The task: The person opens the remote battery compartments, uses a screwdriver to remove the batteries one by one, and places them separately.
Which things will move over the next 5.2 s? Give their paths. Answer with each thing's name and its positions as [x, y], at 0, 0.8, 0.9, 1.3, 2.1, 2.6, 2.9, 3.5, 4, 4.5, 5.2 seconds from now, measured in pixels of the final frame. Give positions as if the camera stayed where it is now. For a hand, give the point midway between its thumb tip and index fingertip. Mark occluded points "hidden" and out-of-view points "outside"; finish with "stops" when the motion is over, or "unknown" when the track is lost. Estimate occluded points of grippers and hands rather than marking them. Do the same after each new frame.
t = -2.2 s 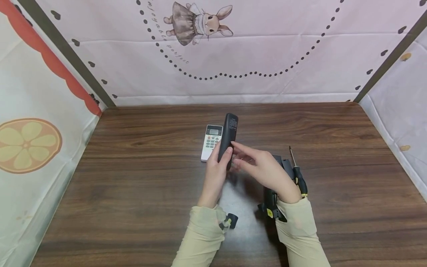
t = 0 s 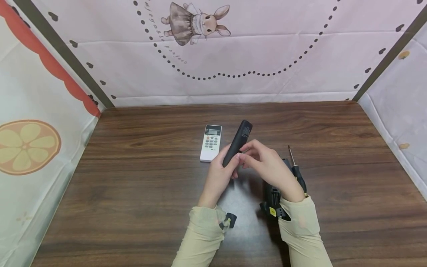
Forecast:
small black battery cover: hidden hidden hidden [241, 155] [246, 157] [254, 162] [257, 167] [256, 171] [258, 173] [258, 174] [255, 175]
right hand: [231, 153] [233, 153] [233, 153] [235, 152] [241, 150] [247, 150] [247, 155] [247, 161] [246, 164] [245, 163] [245, 159]

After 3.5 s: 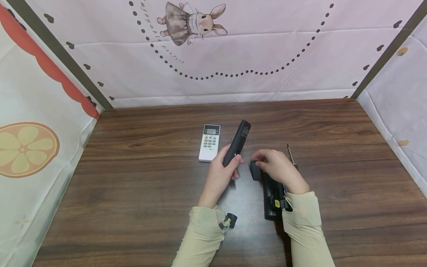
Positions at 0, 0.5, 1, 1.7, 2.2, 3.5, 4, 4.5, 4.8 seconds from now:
black and yellow screwdriver: [294, 165] [294, 165] [294, 165] [294, 165] [294, 165] [298, 160] [303, 146] [301, 146] [299, 146]
right hand: [245, 161] [245, 163] [244, 162] [244, 158] [259, 152] [286, 158] [291, 144] [286, 146] [284, 146]

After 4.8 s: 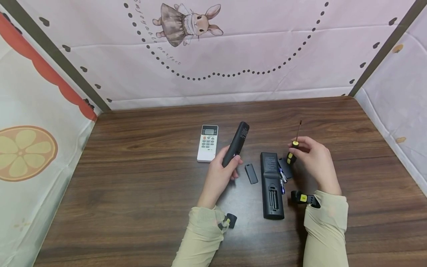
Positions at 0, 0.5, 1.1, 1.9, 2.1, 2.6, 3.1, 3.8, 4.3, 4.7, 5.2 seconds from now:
black and yellow screwdriver: [295, 145] [297, 147] [301, 142] [289, 138] [283, 141] [264, 157] [263, 157] [260, 157] [261, 160] [263, 161] [264, 162]
left hand: [230, 151] [229, 151] [229, 151] [229, 151] [229, 151] [220, 148] [220, 148] [223, 148] [225, 151] stops
right hand: [281, 145] [278, 151] [282, 147] [277, 141] [271, 143] [255, 158] [253, 156] [250, 157] [250, 160] [252, 162] [253, 162]

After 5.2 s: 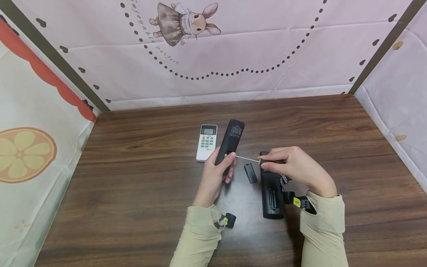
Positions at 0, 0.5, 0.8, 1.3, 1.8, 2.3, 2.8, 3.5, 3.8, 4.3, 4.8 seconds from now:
black remote with white buttons: [230, 145] [226, 143] [227, 142] [218, 142] [217, 142] [214, 140] [208, 141] [205, 142] [205, 143] [215, 142] [219, 144]
black and yellow screwdriver: [262, 162] [261, 161] [263, 160] [257, 163] [250, 165] [244, 165] [242, 166] [240, 165] [240, 164] [251, 153] [255, 152]
blue and silver battery: hidden hidden hidden [217, 153] [217, 151] [216, 149] [210, 149] [208, 149] [207, 149] [214, 154] hidden
blue and silver battery: hidden hidden hidden [220, 153] [220, 156] [220, 148] [214, 147] [211, 147] [210, 147] [218, 154] [221, 156]
left hand: [225, 153] [222, 154] [223, 152] [211, 145] [212, 146] [213, 146] [206, 144] [204, 145] [204, 145] [207, 144] [213, 146]
right hand: [252, 162] [251, 162] [253, 160] [246, 163] [239, 165] [232, 165] [229, 166] [227, 164] [228, 164] [238, 153] [242, 151]

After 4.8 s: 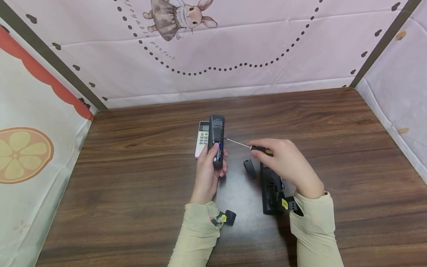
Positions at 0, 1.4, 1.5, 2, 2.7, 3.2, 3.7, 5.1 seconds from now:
black remote with white buttons: [217, 141] [248, 152] [248, 152] [249, 151] [249, 154] [245, 149] [238, 145] [242, 166]
black and yellow screwdriver: [254, 148] [274, 140] [274, 139] [273, 140] [272, 141] [275, 140] [282, 139] [287, 139]
blue and silver battery: [219, 154] hidden hidden hidden hidden [250, 166] stops
left hand: [211, 143] [232, 159] [233, 158] [237, 154] [239, 156] [239, 153] [228, 151] [232, 160]
right hand: [240, 148] [260, 139] [260, 139] [259, 140] [259, 141] [262, 139] [268, 138] [273, 138]

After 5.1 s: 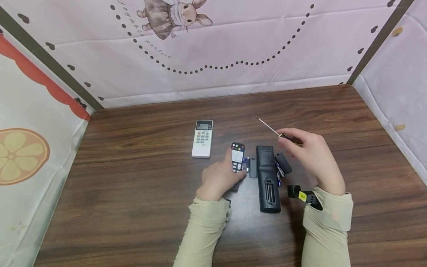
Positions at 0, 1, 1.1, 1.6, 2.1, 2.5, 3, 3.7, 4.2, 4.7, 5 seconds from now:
black and yellow screwdriver: [282, 137] [285, 155] [285, 157] [279, 161] [283, 164] [283, 164] [283, 164] [283, 164] [283, 164] [283, 164] hidden
white remote with display: [203, 139] [203, 139] [203, 139] [203, 139] [203, 139] [203, 137] [204, 138] [208, 148] [212, 149] [220, 143] [228, 140]
left hand: [229, 159] [230, 158] [229, 157] [223, 153] [217, 143] [210, 141] [210, 148] [202, 149] [202, 148] [203, 138] [213, 137]
right hand: [269, 137] [281, 151] [281, 154] [280, 159] [282, 148] [281, 144] [279, 141] [271, 140] [268, 141] [255, 138] [238, 141]

